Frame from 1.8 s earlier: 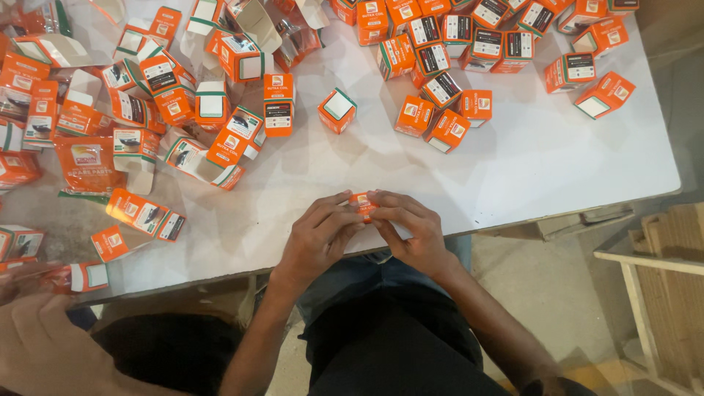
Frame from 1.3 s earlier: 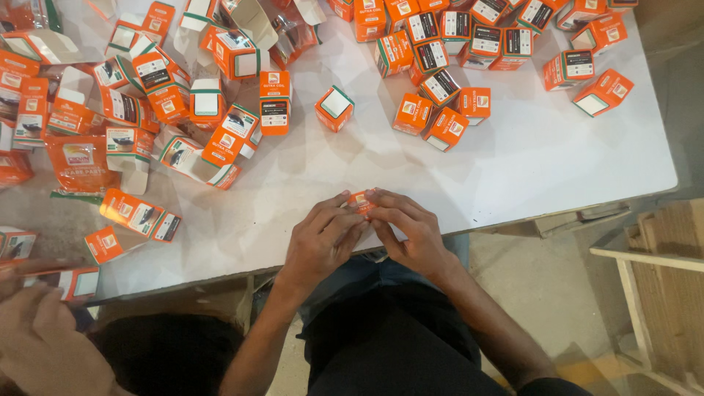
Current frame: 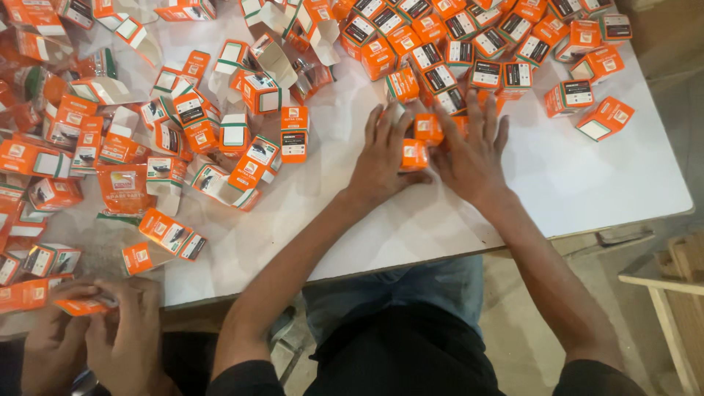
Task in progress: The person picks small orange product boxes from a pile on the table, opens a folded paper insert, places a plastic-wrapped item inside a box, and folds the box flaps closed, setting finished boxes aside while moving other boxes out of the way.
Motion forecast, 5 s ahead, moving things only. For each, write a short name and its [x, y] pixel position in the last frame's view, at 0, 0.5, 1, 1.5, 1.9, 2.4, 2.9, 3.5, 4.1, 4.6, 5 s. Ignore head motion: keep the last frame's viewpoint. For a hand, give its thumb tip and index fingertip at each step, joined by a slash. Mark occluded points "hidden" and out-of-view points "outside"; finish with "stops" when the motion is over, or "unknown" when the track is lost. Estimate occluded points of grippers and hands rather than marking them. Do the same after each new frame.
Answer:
small orange product box: [428, 128] [447, 120] stops
small orange product box: [459, 128] [477, 126] stops
small orange product box: [487, 105] [501, 102] stops
orange box with black-labelled lid: hidden hidden [292, 196] [328, 197] [374, 210] [379, 212] [373, 217] [367, 214] stops
orange box with black-labelled lid: [260, 93] [260, 93] [260, 93] [320, 157] [326, 145] stops
orange plastic-wrapped packet: [311, 77] [311, 77] [311, 77] [362, 187] [397, 193] [380, 217] [371, 218] [367, 214] hidden hidden hidden
left hand: [431, 184]/[408, 110] [283, 164]/[267, 127] [318, 208]/[285, 167] [352, 217]/[323, 182] [389, 231]/[366, 189] [388, 234]/[370, 195] [389, 232]/[369, 196] [369, 230]/[351, 202] [368, 230]/[360, 225] [364, 231]/[367, 217] [364, 242]/[362, 229]
right hand: [434, 150]/[439, 102] [319, 160]/[291, 134] [303, 121]/[296, 101] [369, 196]/[359, 159] [403, 203]/[416, 176] [396, 230]/[382, 208] [380, 220]/[377, 205] [378, 239]/[384, 197] [384, 228]/[386, 226] [383, 225]/[378, 211] [381, 233]/[378, 223]

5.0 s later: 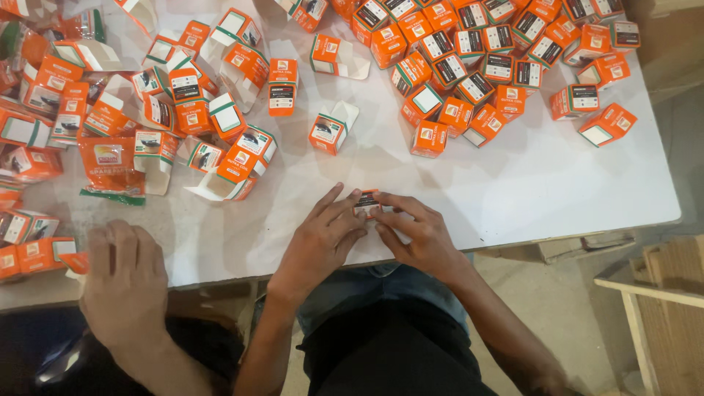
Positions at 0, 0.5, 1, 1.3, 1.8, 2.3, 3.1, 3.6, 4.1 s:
orange box with black-labelled lid: [366, 205] [360, 188] [352, 170] stops
orange box with black-labelled lid: [328, 132] [328, 132] [303, 183] [307, 197] [392, 224] [381, 223] [383, 215] stops
orange plastic-wrapped packet: hidden outside outside outside [438, 201] [403, 213] [382, 216] [379, 221] hidden
left hand: [360, 234]/[360, 221] [334, 198]/[318, 166] [322, 195]/[286, 156] [333, 210]/[299, 179] [407, 242]/[388, 203] [397, 238]/[382, 198] [397, 238]/[373, 196] [377, 242]/[360, 201] [375, 233]/[371, 206]
right hand: [378, 226]/[377, 215] [342, 163]/[347, 114] [322, 96]/[326, 22] [336, 8]/outside [452, 187]/[438, 179] [415, 238]/[412, 209] [387, 219]/[389, 205] [376, 251]/[383, 206] [384, 241]/[379, 206]

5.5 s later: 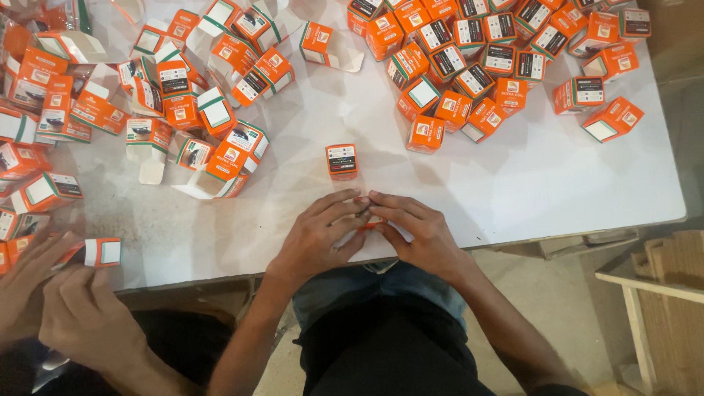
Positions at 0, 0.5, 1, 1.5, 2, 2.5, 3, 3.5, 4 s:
orange box with black-labelled lid: [341, 161] [341, 161] [343, 160] [402, 166] stops
orange box with black-labelled lid: [371, 213] [371, 217] [423, 161] [434, 162] [447, 162] stops
orange box with white flaps: [320, 44] [320, 44] [320, 44] [320, 44] [295, 151] [337, 201] [374, 212] [382, 213] [386, 219]
left hand: [365, 234]/[367, 216] [366, 246]/[364, 235] [338, 197]/[336, 163] [343, 171]/[331, 124] [307, 182]/[264, 124] [348, 222]/[325, 185] [386, 232]/[367, 193] [385, 234]/[380, 192] [386, 239]/[384, 197]
right hand: [381, 227]/[374, 208] [388, 233]/[381, 225] [412, 195]/[405, 175] [339, 106]/[358, 89] [338, 97]/[327, 76] unknown

